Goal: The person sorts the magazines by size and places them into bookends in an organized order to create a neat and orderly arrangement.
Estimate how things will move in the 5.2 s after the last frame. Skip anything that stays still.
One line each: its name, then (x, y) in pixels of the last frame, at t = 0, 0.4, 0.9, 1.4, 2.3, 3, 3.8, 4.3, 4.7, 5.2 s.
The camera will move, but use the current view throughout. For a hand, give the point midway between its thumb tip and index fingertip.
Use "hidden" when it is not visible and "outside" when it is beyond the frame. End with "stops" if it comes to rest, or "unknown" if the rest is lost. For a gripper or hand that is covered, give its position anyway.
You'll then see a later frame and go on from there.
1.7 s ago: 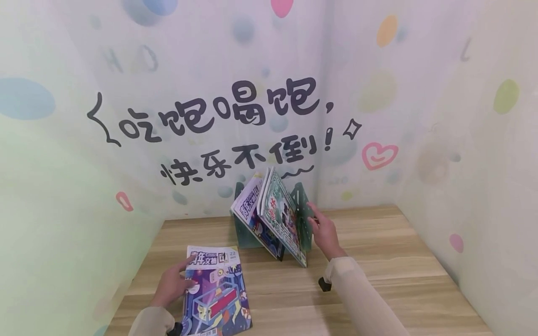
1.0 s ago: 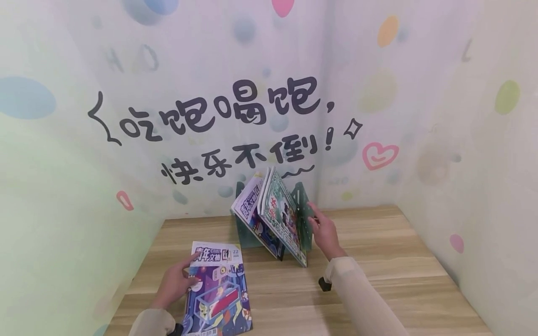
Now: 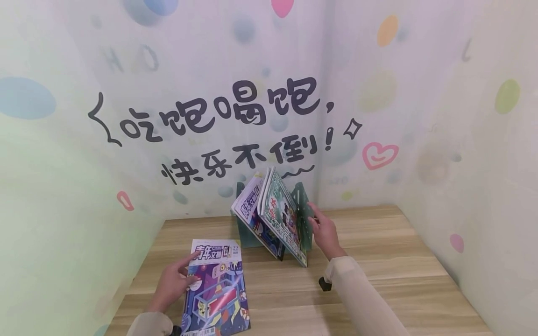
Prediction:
purple illustrated magazine: (216, 284) (215, 284) (218, 285) (222, 286) (226, 286) (233, 275) (240, 264) (242, 260) (244, 256) (246, 251)
left hand: (197, 264) (197, 264) (202, 263) (207, 262) (213, 261) (214, 254) (216, 248) (215, 249) (217, 247) (220, 245)

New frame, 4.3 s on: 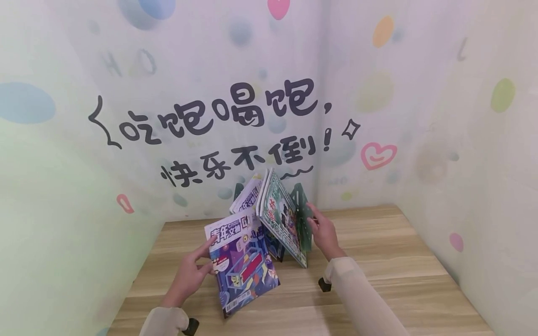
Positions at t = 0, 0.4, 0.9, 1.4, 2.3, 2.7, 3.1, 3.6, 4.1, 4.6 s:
purple illustrated magazine: (241, 261) (243, 258) (245, 252) (246, 248) (242, 235) (245, 232) (247, 228) stops
left hand: (214, 250) (216, 249) (219, 246) (222, 243) (223, 236) (225, 233) (226, 230) (229, 230) (232, 228) (231, 226)

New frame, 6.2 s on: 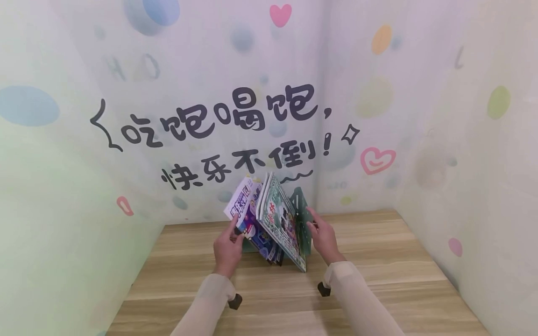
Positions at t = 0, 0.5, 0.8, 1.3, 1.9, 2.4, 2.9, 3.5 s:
left hand: (240, 223) (242, 224) (245, 224) (248, 224) (251, 224) (251, 225) (253, 227) (253, 238)

